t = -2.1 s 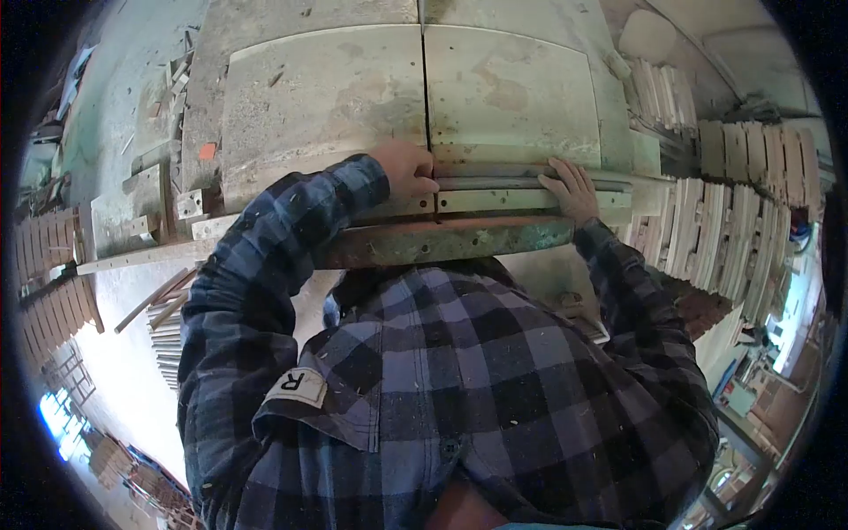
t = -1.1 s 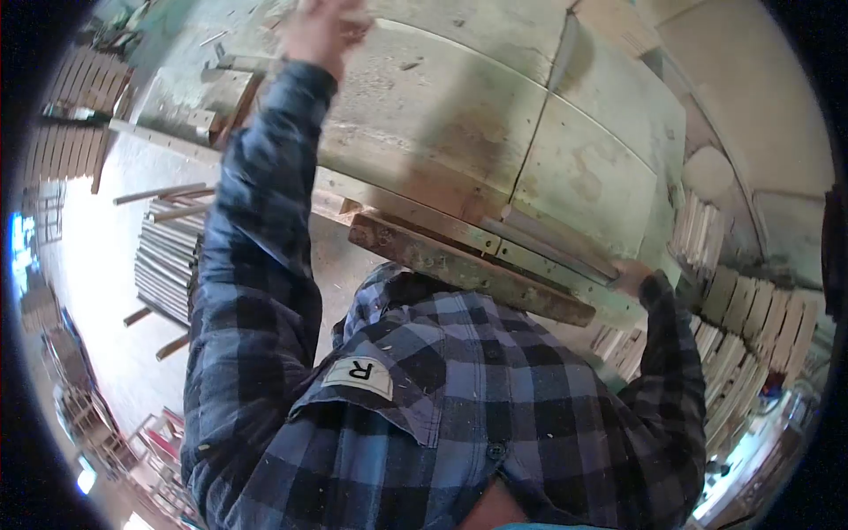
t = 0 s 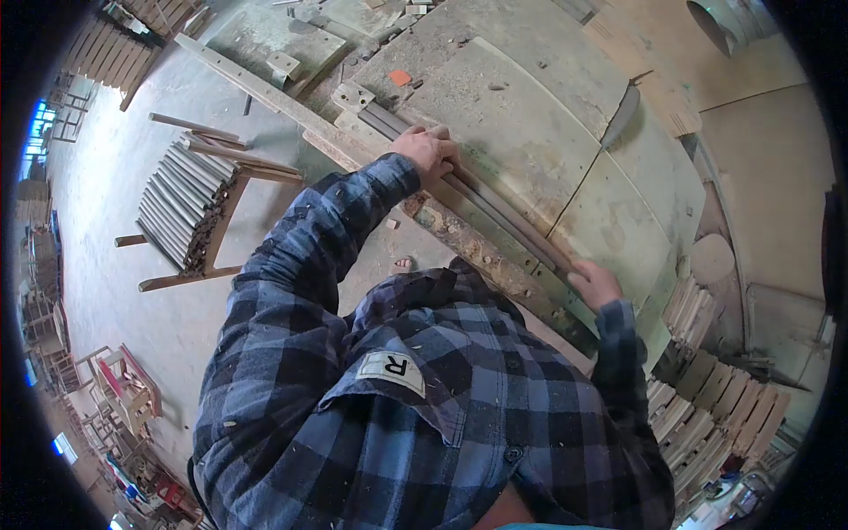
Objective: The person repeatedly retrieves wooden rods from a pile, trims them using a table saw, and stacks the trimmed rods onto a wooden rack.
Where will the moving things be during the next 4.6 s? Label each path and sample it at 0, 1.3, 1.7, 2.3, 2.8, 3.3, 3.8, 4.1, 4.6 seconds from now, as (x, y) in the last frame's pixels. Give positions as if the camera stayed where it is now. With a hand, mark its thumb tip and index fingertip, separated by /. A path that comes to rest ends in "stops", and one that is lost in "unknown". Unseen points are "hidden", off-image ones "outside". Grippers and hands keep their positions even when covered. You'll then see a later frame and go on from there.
pair of wooden rods: (470, 189) (465, 190) (469, 191) (485, 192) (486, 194) (487, 194) (467, 184) (460, 178) (456, 188)
short wooden rod offcut: hidden hidden hidden hidden hidden hidden (587, 234) (587, 234) (579, 219)
left hand: (449, 165)/(451, 160) (443, 166)/(438, 152) (412, 184)/(436, 157) (415, 185)/(429, 166) (419, 181)/(424, 172) (419, 173)/(428, 166) (419, 189)/(422, 174) (422, 188)/(436, 165) (427, 167)/(435, 153)
right hand: (569, 277)/(573, 259) (568, 345)/(584, 311) (556, 333)/(585, 315) (559, 331)/(589, 316) (561, 332)/(591, 315) (560, 330)/(592, 317) (555, 336)/(587, 321) (562, 337)/(584, 323) (610, 255)/(616, 241)

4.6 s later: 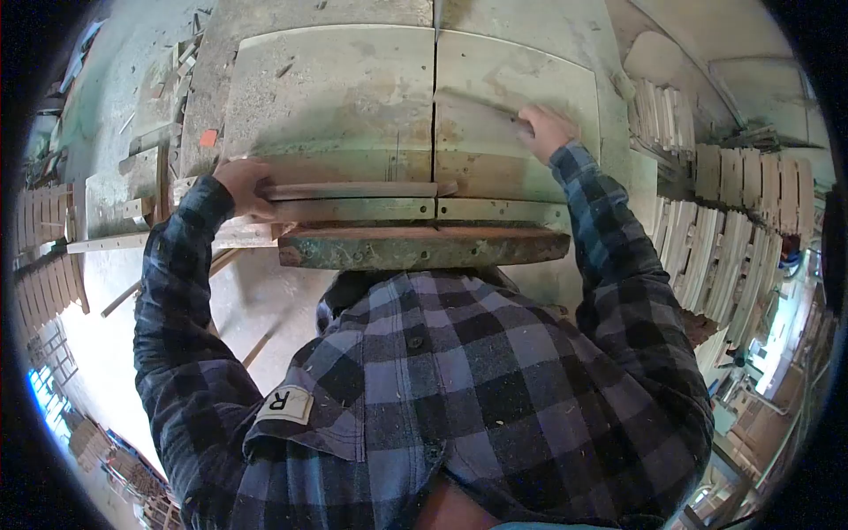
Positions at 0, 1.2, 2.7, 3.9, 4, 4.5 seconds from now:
pair of wooden rods: (325, 189) (193, 339) (159, 324) (160, 311) stops
left hand: (268, 210)/(267, 188) (195, 379)/(200, 359) (152, 328)/(157, 328) (220, 357)/(224, 356) (252, 367)/(255, 367) (249, 359)/(253, 356)

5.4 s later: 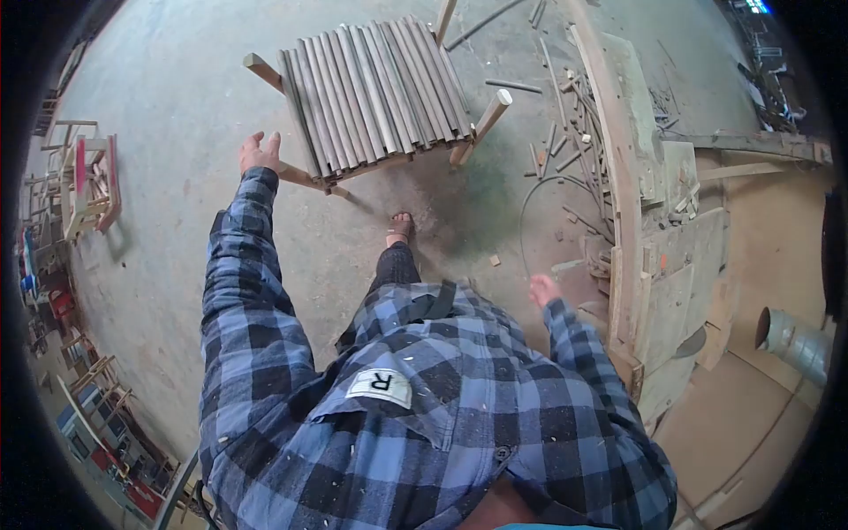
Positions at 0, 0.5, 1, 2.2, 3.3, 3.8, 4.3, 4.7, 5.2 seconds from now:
single wooden rod: (454, 79) (454, 79) (454, 79) (450, 78) (444, 96) (451, 87) (526, 82) (423, 111) (448, 76)
left hand: (274, 136)/(259, 135) (293, 142)/(283, 142) (286, 141)/(281, 146) (284, 147)/(278, 154) (285, 144)/(280, 153) (272, 156)/(266, 165) (294, 142)/(289, 148) (297, 138)/(293, 141) (296, 141)/(293, 143)
right hand: (529, 285)/(530, 279) (513, 190)/(512, 186) (492, 126)/(492, 120) (463, 117)/(459, 106) (452, 137)/(448, 128) (462, 117)/(464, 116) (510, 135)/(505, 131) (479, 179)/(473, 175) (460, 124)/(456, 125)

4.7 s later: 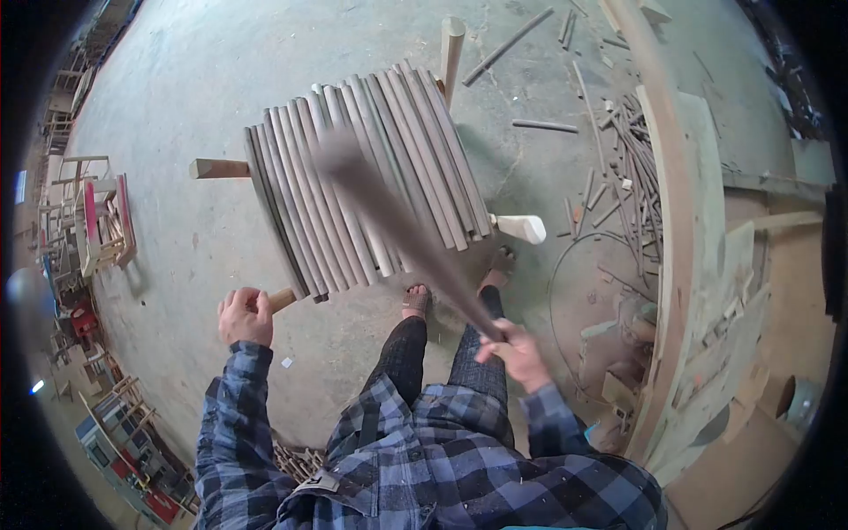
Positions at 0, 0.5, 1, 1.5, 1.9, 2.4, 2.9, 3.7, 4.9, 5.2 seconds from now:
single wooden rod: (417, 245) (459, 158) (468, 157) (468, 157) (468, 157) hidden hidden hidden hidden hidden
pair of long wooden rods: hidden hidden hidden hidden hidden hidden (381, 521) (369, 516) outside outside
left hand: (259, 295)/(256, 298) (259, 299)/(257, 299) (259, 303)/(256, 305) (262, 325)/(253, 315) (318, 401)/(306, 379) (353, 408)/(351, 397) (495, 492)/(499, 485) outside outside outside
right hand: (490, 343)/(483, 334) (475, 237)/(470, 234) (482, 260)/(509, 251) (488, 407)/(492, 399) (494, 446)/(503, 436) (442, 520)/(440, 518) (364, 484)/(365, 480) (361, 486)/(353, 481) outside outside

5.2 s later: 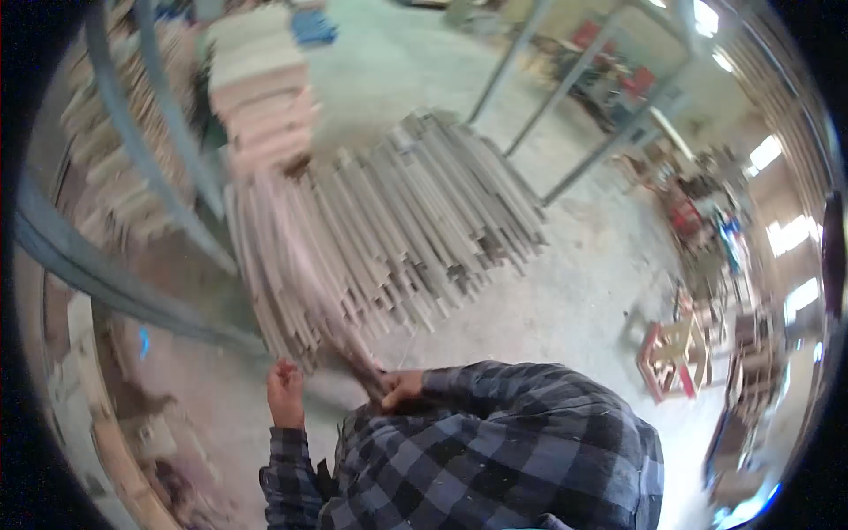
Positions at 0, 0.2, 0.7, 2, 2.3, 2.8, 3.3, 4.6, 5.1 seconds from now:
pair of long wooden rods: (315, 294) (282, 319) (210, 392) outside outside (100, 464) (105, 442) (102, 445) (112, 431)
left hand: (293, 372)/(285, 359) (338, 380)/(335, 354) (295, 481)/(291, 464) unknown
right hand: (385, 408)/(378, 405) (396, 430)/(385, 420) (372, 434)/(358, 426) (195, 455)/(199, 457) (162, 454)/(165, 454) (70, 391)/(69, 386) (78, 367)/(80, 365) (98, 412)/(99, 430) (98, 412)/(100, 425)

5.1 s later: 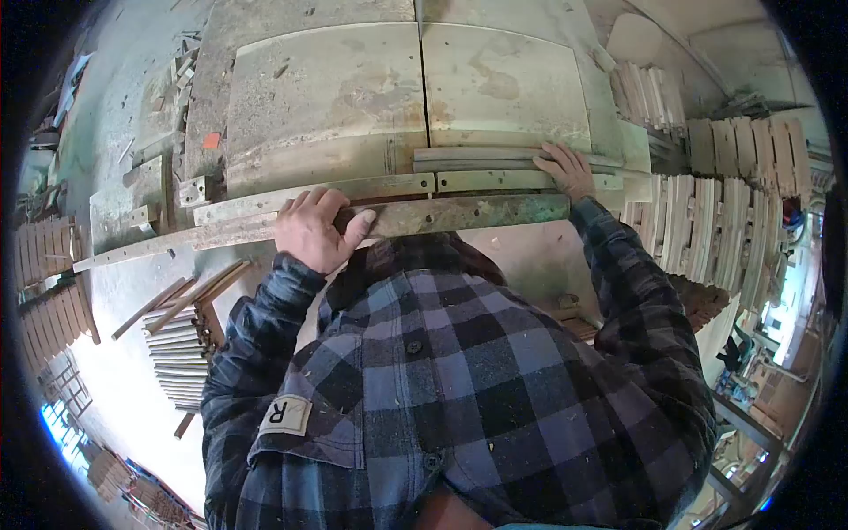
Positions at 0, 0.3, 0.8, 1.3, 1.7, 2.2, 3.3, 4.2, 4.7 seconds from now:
sliding saw table with wooden fence: (427, 126) (427, 128) (429, 149) (432, 149) (433, 152) (432, 141) (427, 129) stops
pair of long wooden rods: (514, 160) (514, 153) (516, 167) (512, 166) (515, 169) (524, 166) (526, 164) (499, 157) (316, 175)
left hand: (368, 216)/(341, 208) (368, 224)/(342, 220) (375, 236)/(340, 229) (373, 235)/(342, 227) (376, 233)/(344, 224) (373, 232)/(345, 225) (322, 35)/(322, 33) (415, 135)/(419, 121) (298, 173)/(293, 168)
right hand: (553, 172)/(537, 158) (555, 178)/(536, 158) (553, 210)/(534, 174) (547, 208)/(536, 172) (544, 216)/(537, 174) (549, 199)/(537, 173) (549, 186)/(539, 159) (575, 168)/(567, 156) (423, 172)/(406, 151)

